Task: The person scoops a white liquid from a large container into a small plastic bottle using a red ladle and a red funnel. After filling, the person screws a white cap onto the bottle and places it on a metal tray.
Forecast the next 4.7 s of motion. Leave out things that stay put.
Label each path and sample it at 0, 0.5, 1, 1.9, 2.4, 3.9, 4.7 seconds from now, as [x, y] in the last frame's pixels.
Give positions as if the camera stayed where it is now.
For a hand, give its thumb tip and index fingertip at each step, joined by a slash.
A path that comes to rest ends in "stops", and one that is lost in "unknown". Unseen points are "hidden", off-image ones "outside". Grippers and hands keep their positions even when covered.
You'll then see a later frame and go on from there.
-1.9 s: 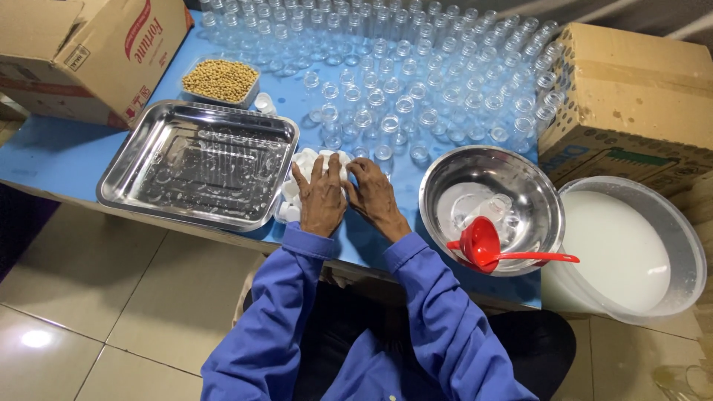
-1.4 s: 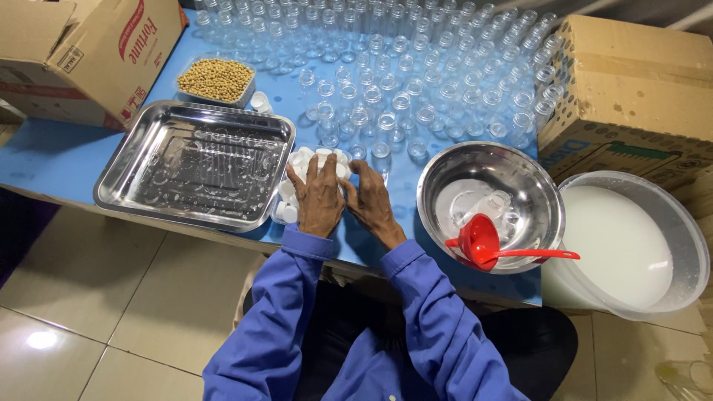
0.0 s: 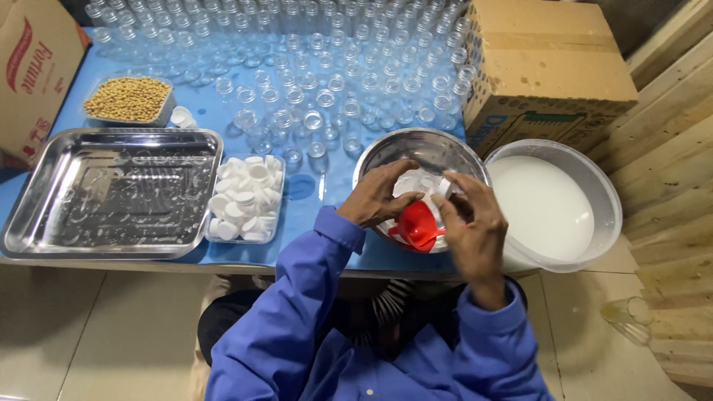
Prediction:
white bottle cap: [443, 186] [439, 177] [433, 172] [429, 170] [431, 167] [425, 171] [421, 172]
left hand: [424, 195]/[421, 165] [433, 194]/[431, 175] [433, 185]/[427, 168] [430, 187]/[430, 164] [431, 182]/[430, 166] [427, 186]/[423, 172] [426, 187]/[425, 175]
right hand: [434, 195]/[450, 171] [440, 186]/[438, 163] [433, 181]/[432, 161] [429, 177]/[420, 162] [422, 178]/[423, 157] [428, 179]/[419, 163] [425, 180]/[428, 170]

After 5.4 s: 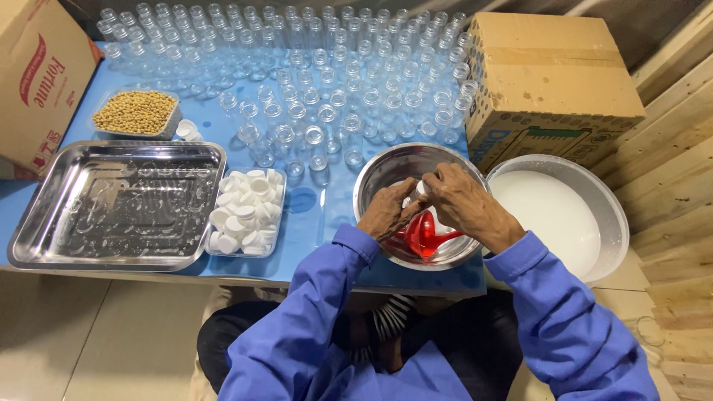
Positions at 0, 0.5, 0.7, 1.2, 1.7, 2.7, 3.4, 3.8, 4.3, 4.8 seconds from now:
white bottle cap: [422, 187] [423, 186] [421, 185] [418, 179] [362, 153] [192, 159] [204, 161] [216, 159] [189, 162] [127, 177]
small plastic bottle of white liquid: [416, 196] [416, 196] [414, 196] [414, 193] [365, 176] [210, 184] [222, 186] [235, 184] [210, 187] [156, 199]
clear tub of white caps: [246, 213] [246, 213] [246, 213] [246, 213] [246, 213] [253, 218] [269, 213] [298, 210] stops
left hand: [425, 201]/[423, 190] [424, 202]/[424, 183] [424, 204]/[424, 182] [425, 194]/[423, 177] [374, 169]/[364, 154] [212, 167]/[200, 164] [222, 170]/[212, 169] [235, 168]/[223, 167] [208, 169]/[197, 168] [150, 180]/[140, 183]
right hand: [431, 199]/[430, 188] [433, 199]/[428, 185] [429, 196]/[423, 181] [417, 189]/[416, 171] [366, 202]/[367, 169] [266, 216]/[280, 227] [295, 224]/[296, 228] [326, 226]/[329, 225] [315, 240]/[331, 235] [200, 282]/[168, 263]

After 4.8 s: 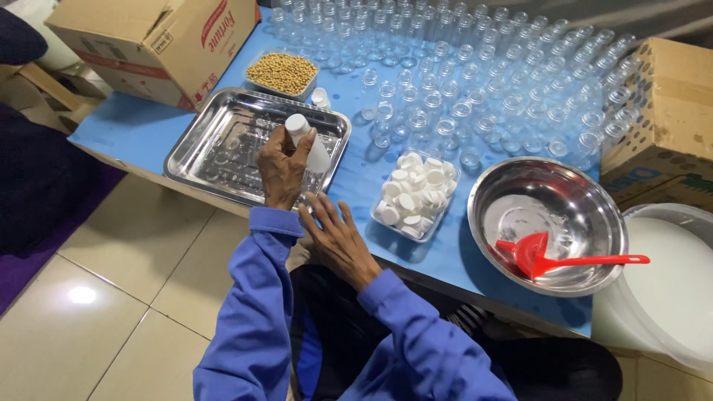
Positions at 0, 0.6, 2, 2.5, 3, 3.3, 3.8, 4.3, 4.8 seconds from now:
white bottle cap: [296, 124] [307, 136] [268, 129] [266, 121] [257, 103] [257, 100] [251, 91] stops
small plastic bottle of white liquid: [311, 149] [321, 160] [283, 157] [278, 147] [267, 123] [267, 120] [260, 110] stops
rectangular metal tray: [256, 153] [280, 163] [290, 173] [294, 174] [298, 172] [297, 169] [290, 168] stops
left hand: [314, 131]/[302, 132] [323, 142]/[310, 145] [283, 131]/[269, 131] [285, 144]/[261, 128] [278, 121]/[252, 107] [279, 129]/[260, 121] [274, 124]/[257, 120] [272, 119]/[254, 117] [273, 137]/[260, 127]
right hand: [315, 233]/[299, 208] [320, 236]/[321, 233] [278, 229]/[278, 187] [305, 220]/[303, 207] [290, 175]/[291, 162] [292, 171]/[289, 157] stops

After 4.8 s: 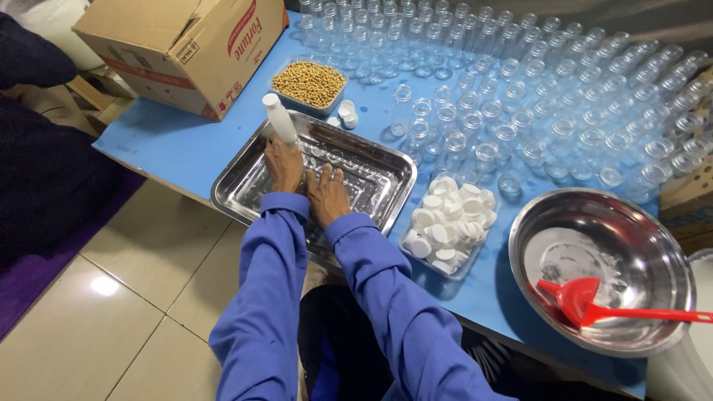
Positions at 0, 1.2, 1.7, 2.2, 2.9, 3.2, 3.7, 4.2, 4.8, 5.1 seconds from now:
clear tub of white caps: [449, 225] [443, 221] [430, 218] stops
left hand: [294, 150]/[281, 140] [411, 259]/[404, 245] [401, 265]/[400, 257] [361, 267]/[361, 256] [364, 269]/[368, 257] [372, 268]/[371, 255] [412, 298]/[413, 289] [450, 310]/[456, 301] [540, 232]/[538, 204] [521, 188]/[517, 166]
right hand: [317, 191]/[310, 173] [444, 282]/[458, 253] [445, 275]/[449, 247] [439, 274]/[443, 249] [441, 276]/[451, 248] [440, 276]/[463, 248] [432, 284]/[475, 255] [460, 290]/[462, 278] [553, 194]/[566, 186] [521, 146]/[538, 119]

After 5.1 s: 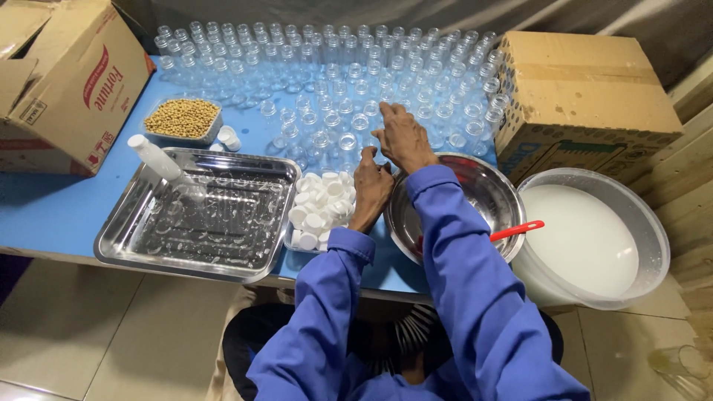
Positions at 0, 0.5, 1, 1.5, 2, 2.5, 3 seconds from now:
empty clear plastic bottle: hidden [399, 127] [455, 182] [473, 199] stops
red funnel: [443, 242] [443, 242] [443, 242] [443, 242] [456, 236] [458, 237] [450, 224]
red ladle: [505, 233] [505, 233] [505, 233] [505, 233] [491, 242] [489, 242] [507, 229]
left hand: [385, 166]/[377, 150] [391, 167]/[386, 151] [439, 191]/[435, 175] [454, 215]/[447, 203] [467, 244]/[445, 231] [453, 238]/[442, 243] [439, 229]/[433, 239]
right hand: [375, 132]/[381, 108] [384, 125]/[387, 110] [448, 177]/[460, 161] [461, 197]/[475, 179] [486, 211]/[511, 204] [497, 247]/[499, 236] [545, 248]/[535, 246]

